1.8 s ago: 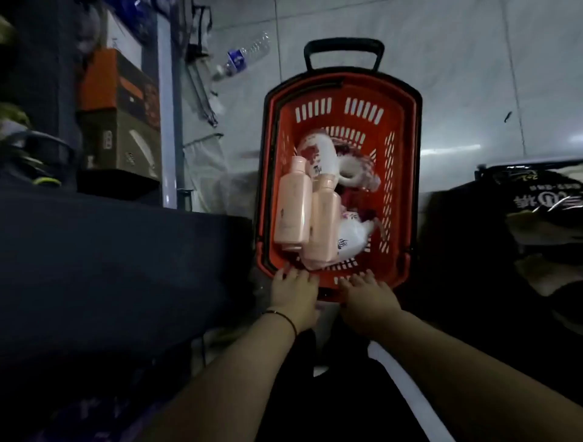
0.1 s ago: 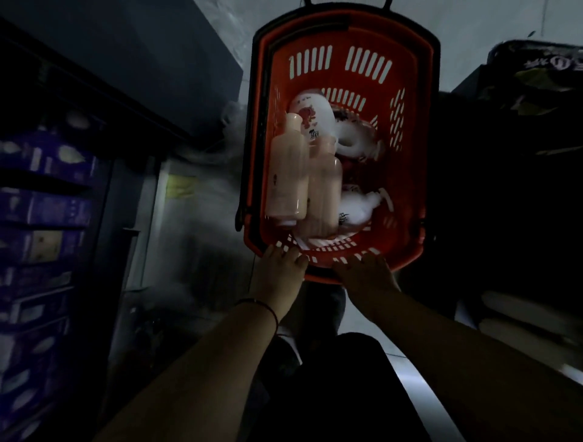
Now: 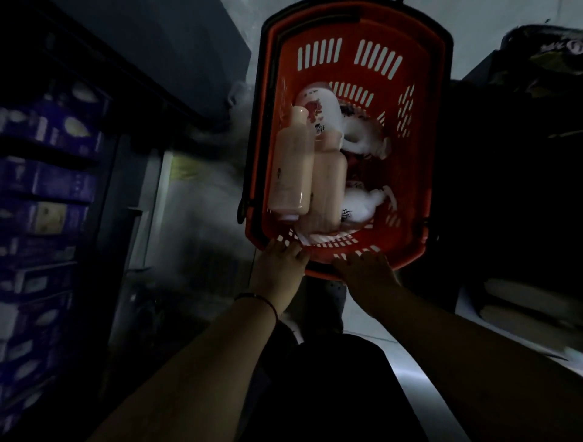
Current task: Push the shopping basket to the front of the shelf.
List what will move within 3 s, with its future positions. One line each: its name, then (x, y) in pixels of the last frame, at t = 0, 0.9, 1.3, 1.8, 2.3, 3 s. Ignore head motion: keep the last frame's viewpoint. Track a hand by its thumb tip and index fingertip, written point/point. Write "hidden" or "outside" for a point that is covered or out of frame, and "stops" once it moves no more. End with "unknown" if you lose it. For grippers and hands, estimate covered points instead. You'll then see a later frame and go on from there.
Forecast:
red shopping basket: (344, 141) (309, 316) (320, 386) outside outside outside
left hand: (288, 285)/(292, 266) outside/(314, 441) outside outside outside outside
right hand: (340, 276)/(333, 248) outside/(340, 418) outside outside outside outside

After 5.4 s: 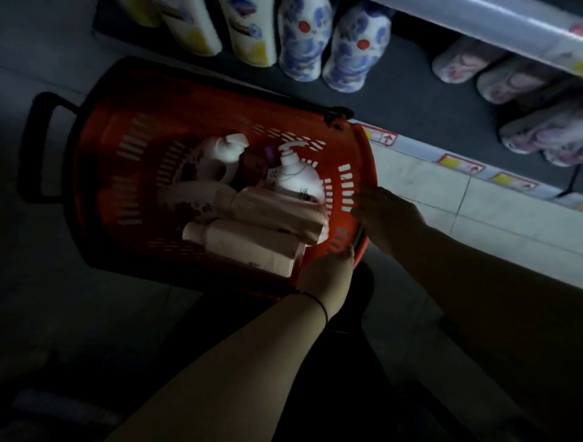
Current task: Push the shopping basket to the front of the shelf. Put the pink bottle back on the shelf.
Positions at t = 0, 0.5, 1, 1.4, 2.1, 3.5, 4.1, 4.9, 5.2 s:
red shopping basket: (223, 180) (296, 204) (338, 209) stops
pink pump bottle: (275, 213) (275, 213) (275, 213) (365, 213) (360, 217) (536, 234) outside hidden hidden
left hand: (345, 255)/(351, 234) (402, 279)/(413, 250) (387, 245)/(388, 208) (361, 230)/(361, 194) (359, 229)/(359, 205) (507, 219)/(517, 209) outside unknown

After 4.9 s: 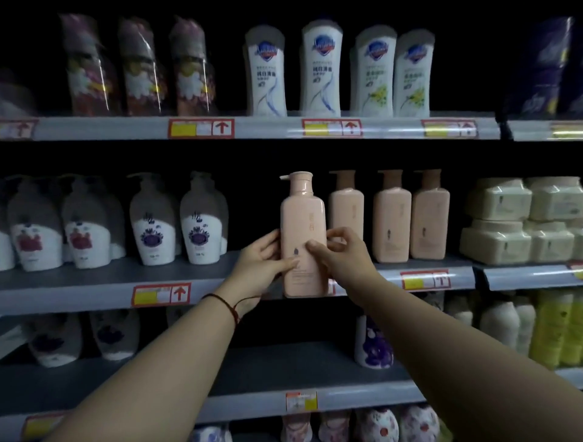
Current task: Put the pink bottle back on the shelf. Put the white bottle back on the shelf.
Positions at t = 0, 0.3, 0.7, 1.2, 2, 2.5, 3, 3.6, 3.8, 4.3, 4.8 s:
pink pump bottle: (303, 239) (306, 217) (306, 223) stops
white pump bottle with purple label: outside outside outside outside outside outside outside (173, 417) (145, 356) (127, 229) (138, 228)
left hand: (297, 264)/(280, 232) (302, 235)/(284, 211) (302, 246)/(285, 223) (244, 375)/(240, 355) outside unknown
right hand: (306, 245)/(321, 240) (305, 235)/(319, 217) (308, 243)/(324, 218) (261, 383)/(262, 348) outside unknown

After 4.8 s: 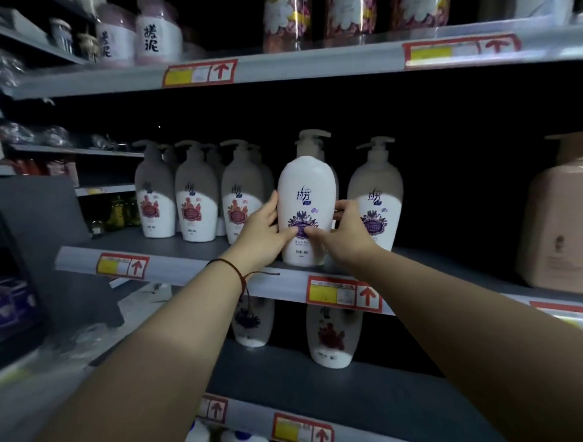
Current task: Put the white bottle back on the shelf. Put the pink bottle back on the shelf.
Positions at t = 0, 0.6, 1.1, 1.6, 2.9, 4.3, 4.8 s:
pink pump bottle: outside outside outside outside (525, 209) hidden hidden
left hand: (297, 232)/(274, 194) outside outside outside (512, 241)/(473, 201) outside unknown
right hand: (303, 231)/(329, 211) outside outside outside (521, 231)/(517, 213) outside unknown

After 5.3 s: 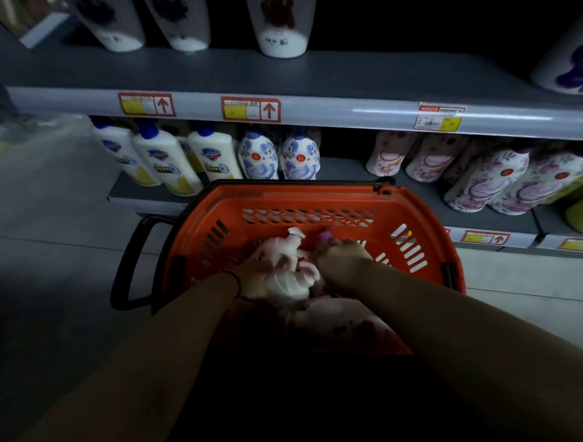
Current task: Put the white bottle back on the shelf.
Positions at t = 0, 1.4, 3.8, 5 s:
white handled bottle with red label: (284, 287) (266, 57) hidden outside
white pump bottle with red label: (339, 322) hidden (300, 312) (272, 149)
left hand: (278, 288)/(273, 256) (254, 76)/(226, 12) (288, 270)/(282, 260) (273, 170)/(258, 148)
right hand: (331, 272)/(316, 256) (272, 80)/(301, 47) (330, 301)/(318, 279) (280, 194)/(296, 143)

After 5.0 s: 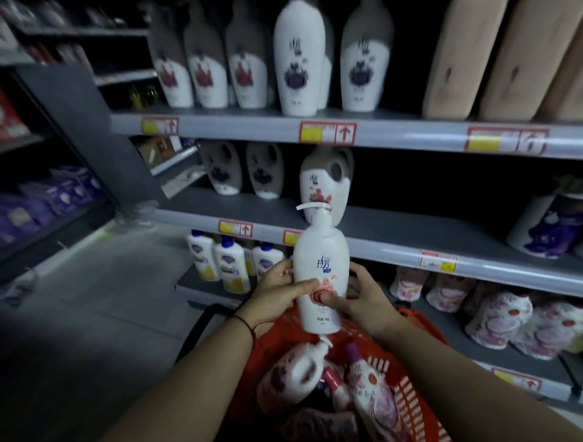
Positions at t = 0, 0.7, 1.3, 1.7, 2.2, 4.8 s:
white pump bottle with red label: (321, 273) (368, 78) (360, 47) (358, 56) (358, 54) hidden
white handled bottle with purple label: (291, 376) (291, 376) (291, 376) (291, 376) (291, 376) (309, 364)
left hand: (318, 284)/(310, 269) (362, 113)/(357, 72) (352, 72)/(340, 38) (349, 87)/(335, 64) (323, 227)/(318, 216) (310, 356)/(306, 344)
right hand: (321, 300)/(333, 269) (365, 107)/(386, 95) (352, 70)/(375, 56) (353, 83)/(372, 71) (359, 220)/(361, 202) (334, 343)/(335, 344)

